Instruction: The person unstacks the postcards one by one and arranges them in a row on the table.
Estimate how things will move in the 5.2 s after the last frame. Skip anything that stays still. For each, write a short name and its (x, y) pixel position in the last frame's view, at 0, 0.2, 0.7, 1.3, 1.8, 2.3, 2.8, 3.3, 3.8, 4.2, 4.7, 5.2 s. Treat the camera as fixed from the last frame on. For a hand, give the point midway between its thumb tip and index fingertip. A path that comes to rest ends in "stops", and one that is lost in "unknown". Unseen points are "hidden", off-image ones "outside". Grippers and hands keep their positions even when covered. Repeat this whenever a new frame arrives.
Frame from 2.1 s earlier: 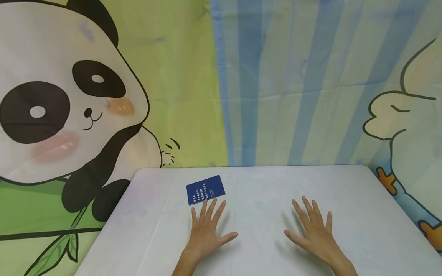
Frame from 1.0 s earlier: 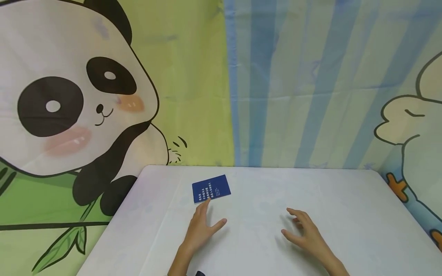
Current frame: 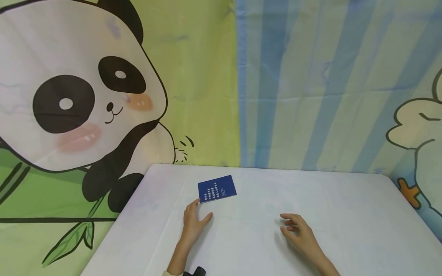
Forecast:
blue postcard with several lines of small white text: (217, 189) (217, 189) (217, 189) (217, 189) (217, 189) (217, 189) (217, 188) (216, 189) (219, 191) (220, 195) (222, 203) (213, 211)
left hand: (203, 208) (203, 207) (203, 203) (202, 202) (202, 203) (202, 203) (202, 203) (201, 202) (201, 201) (200, 203) (201, 209) (193, 217)
right hand: (279, 224) (277, 223) (264, 219) (247, 210) (239, 201) (233, 195) (234, 196) (234, 194) (237, 197) (239, 202) (242, 206) (233, 211)

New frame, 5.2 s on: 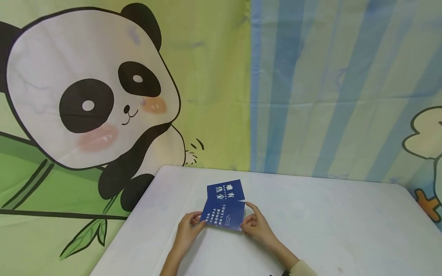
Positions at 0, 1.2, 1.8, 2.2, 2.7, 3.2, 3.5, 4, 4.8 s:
blue postcard with several lines of small white text: (223, 214) (206, 222) (206, 221) (206, 217) stops
left hand: (202, 219) (184, 225) (180, 221) (184, 218) (191, 212) (202, 207) (206, 206) stops
right hand: (242, 215) (224, 223) (225, 222) (228, 219) (232, 214) (238, 209) (241, 205) (243, 202) (243, 201)

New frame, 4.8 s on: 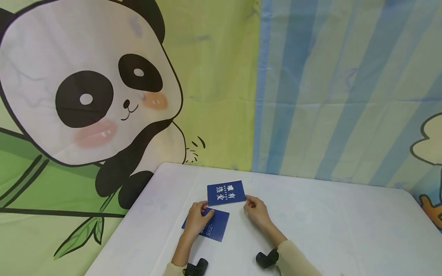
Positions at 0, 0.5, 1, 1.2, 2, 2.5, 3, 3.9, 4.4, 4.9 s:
blue postcard with four large white characters: (227, 192) (226, 193) (229, 194) (231, 196) (237, 203) (240, 206) (248, 215) (250, 229) (249, 232) (249, 233)
left hand: (208, 208) (207, 207) (209, 207) (211, 207) (216, 209) (220, 210) (227, 215) (230, 225) stops
right hand: (244, 202) (243, 201) (246, 203) (248, 204) (256, 210) (260, 214) (268, 225) (272, 241) stops

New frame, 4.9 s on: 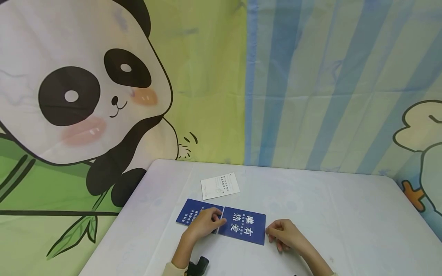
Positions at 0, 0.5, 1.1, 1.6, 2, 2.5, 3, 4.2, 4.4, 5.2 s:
white postcard with dark text: (220, 186) (220, 186) (220, 186) (220, 186) (220, 186) (220, 186) (220, 186) (226, 187) (230, 188) (244, 193)
left hand: (222, 220) (220, 210) (208, 198) (203, 196) (202, 195) (203, 197) (203, 197) (208, 197) (211, 197) (225, 201)
right hand: (265, 234) (263, 223) (253, 204) (245, 197) (238, 193) (237, 193) (238, 193) (245, 191) (248, 192) (264, 199)

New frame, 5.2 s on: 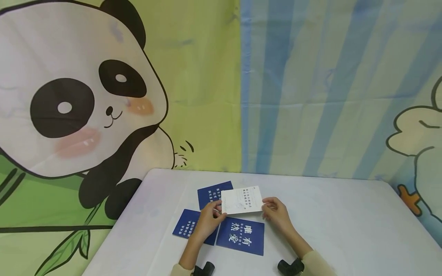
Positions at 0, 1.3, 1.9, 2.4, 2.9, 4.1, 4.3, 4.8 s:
white postcard with dark text: (242, 200) (266, 214) (280, 226) (290, 236) (297, 246) (299, 253) (291, 249) (291, 249)
left hand: (222, 210) (242, 221) (254, 229) (261, 238) (265, 246) (266, 248) (265, 246) (256, 234)
right hand: (262, 205) (286, 221) (299, 232) (309, 242) (316, 254) (318, 260) (315, 253) (294, 238)

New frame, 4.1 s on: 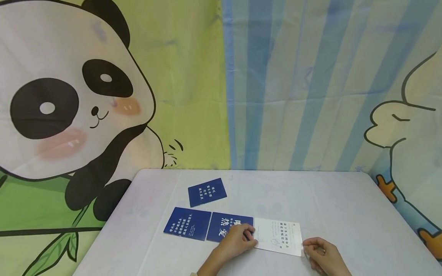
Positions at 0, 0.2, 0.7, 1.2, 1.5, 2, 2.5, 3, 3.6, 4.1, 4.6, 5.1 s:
white postcard with dark text: (278, 235) (268, 230) stops
left hand: (255, 240) (254, 238) (245, 227) (226, 217) (214, 211) (199, 204) (193, 202) (191, 204) (191, 205) (191, 203) (193, 202) (196, 201)
right hand: (304, 248) (301, 242) (282, 228) (261, 220) (251, 215) (237, 208) (231, 199) (225, 196) (225, 197) (225, 194) (228, 193) (233, 194)

